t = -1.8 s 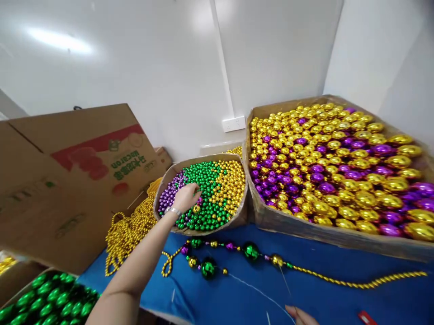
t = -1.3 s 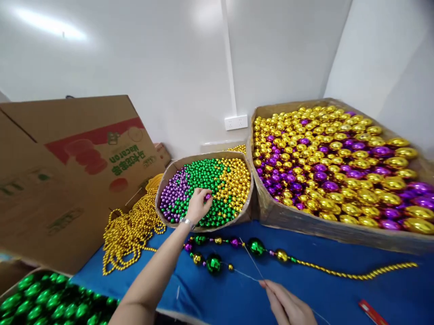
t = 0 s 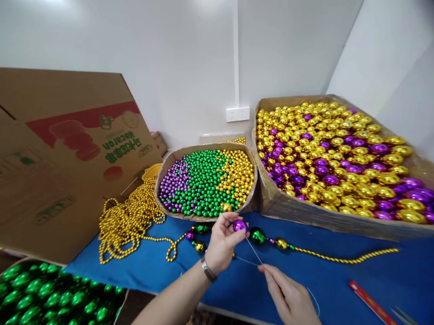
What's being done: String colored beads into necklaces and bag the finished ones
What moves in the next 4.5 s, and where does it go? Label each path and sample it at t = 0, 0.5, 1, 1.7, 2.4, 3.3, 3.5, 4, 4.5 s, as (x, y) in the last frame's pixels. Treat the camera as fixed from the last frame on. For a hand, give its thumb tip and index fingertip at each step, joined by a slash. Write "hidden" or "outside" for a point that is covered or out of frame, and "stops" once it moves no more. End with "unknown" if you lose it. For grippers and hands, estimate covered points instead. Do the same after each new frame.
long beading needle: (253, 250) (252, 253) (247, 241) (243, 246) (247, 244) (241, 246) (241, 247) (248, 250) (250, 252)
large purple bead: (239, 227) (241, 237) (256, 258) (253, 260) (257, 261) (252, 266) (251, 267) (255, 262) (257, 265)
small green bead: hidden hidden hidden (227, 222) (244, 238) (244, 251) (243, 252) (248, 248) (249, 251)
large gold bead: (227, 208) (227, 208) (227, 208) (227, 208) (227, 208) (228, 223) (229, 224) (239, 239) (240, 246)
left hand: (247, 233)/(236, 217) (247, 241)/(233, 216) (203, 204)/(206, 202) (225, 220)/(227, 217) (232, 222)/(232, 208) (226, 216)/(226, 209) (226, 217)/(226, 210) (239, 235)/(234, 223) (242, 242)/(236, 228)
right hand: (268, 275)/(257, 266) (268, 277)/(257, 268) (269, 278)/(258, 269) (267, 280)/(256, 272) (271, 281)/(260, 270) (268, 286)/(256, 277) (268, 287)/(256, 278) (269, 283)/(258, 272) (271, 286)/(259, 274)

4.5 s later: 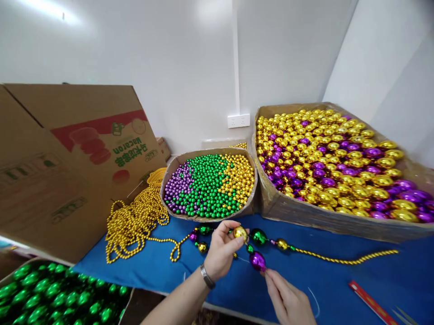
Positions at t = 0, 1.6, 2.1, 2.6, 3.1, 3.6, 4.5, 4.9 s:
long beading needle: (251, 250) (261, 276) (253, 277) (253, 267) (264, 283) (265, 277) (259, 285) (259, 284)
large purple bead: (258, 261) (270, 289) (265, 292) (259, 275) (252, 270) (240, 256) (239, 253) (238, 251)
small green bead: (250, 249) (262, 277) (255, 279) (250, 262) (240, 260) (235, 255) (228, 248) (226, 249)
large gold bead: (240, 235) (246, 262) (237, 259) (246, 282) (240, 275) (230, 265) stops
left hand: (243, 238)/(237, 226) (252, 267)/(245, 251) (239, 259)/(236, 248) (249, 260)/(253, 256) (249, 261)/(250, 258) (235, 246)/(238, 242) stops
right hand: (271, 281)/(260, 271) (283, 318)/(274, 302) (283, 320)/(272, 304) (274, 298)/(263, 284) (279, 295)/(268, 286) (291, 305)/(278, 294) (282, 320)/(268, 308) (284, 323)/(270, 313)

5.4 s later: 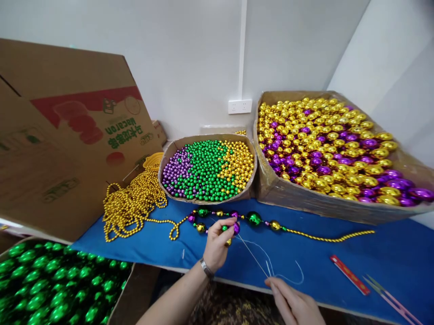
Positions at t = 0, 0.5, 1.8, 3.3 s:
large purple bead: (235, 228) (239, 234) (257, 265) (263, 262)
small green bead: (224, 228) (232, 241) (230, 229) (250, 251)
large gold bead: (228, 241) (229, 245) (233, 246) (237, 239)
left hand: (234, 227)/(234, 223) (242, 242)/(246, 237) (226, 221)/(235, 231) (243, 243)/(242, 231)
right hand: (274, 288)/(263, 279) (270, 282)/(260, 272) (272, 281)/(262, 275) (281, 282)/(271, 270)

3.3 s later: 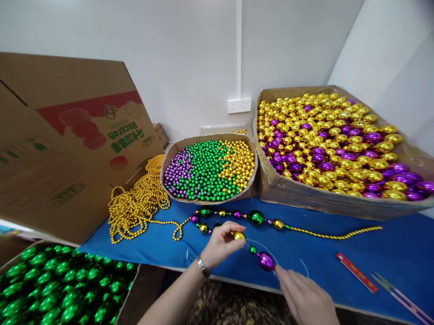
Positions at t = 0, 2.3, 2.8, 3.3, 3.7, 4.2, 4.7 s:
long beading needle: (252, 250) hidden hidden hidden (248, 236) (249, 238) (266, 253)
small green bead: (253, 250) hidden hidden hidden (252, 241) (253, 242) hidden
large gold bead: (239, 238) hidden hidden hidden (244, 231) (245, 233) (264, 249)
small purple bead: hidden hidden hidden (196, 183) (229, 211) (234, 216) (262, 243)
left hand: (245, 242)/(244, 230) (181, 183)/(180, 179) (182, 183)/(181, 180) (195, 183)/(197, 180) (225, 208)/(227, 206) (233, 215)/(231, 213) (260, 228)/(259, 229)

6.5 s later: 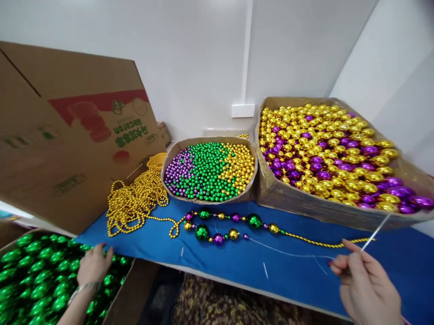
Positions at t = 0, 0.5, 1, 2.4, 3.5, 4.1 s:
long beading needle: (374, 234) (323, 223) (267, 232) (236, 248) (247, 230) (249, 229)
large green bead: hidden hidden hidden (221, 233) (253, 238) (254, 238)
small gold bead: hidden hidden hidden hidden (230, 188) (235, 208)
right hand: (349, 250)/(344, 240) (310, 248)/(304, 239) (274, 261)/(264, 252) (252, 269)/(242, 259) (265, 260)/(256, 249) (266, 258)/(257, 249)

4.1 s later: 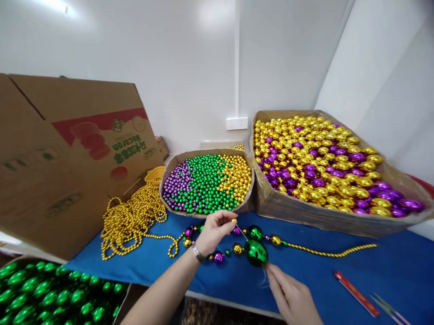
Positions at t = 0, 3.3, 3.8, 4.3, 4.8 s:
long beading needle: (250, 243) hidden hidden hidden (266, 232)
large green bead: (256, 253) hidden hidden hidden (267, 252)
left hand: (237, 224)/(237, 218) (284, 189)/(293, 190) (290, 182)/(297, 182) (223, 203)/(231, 199) (225, 200)/(223, 192)

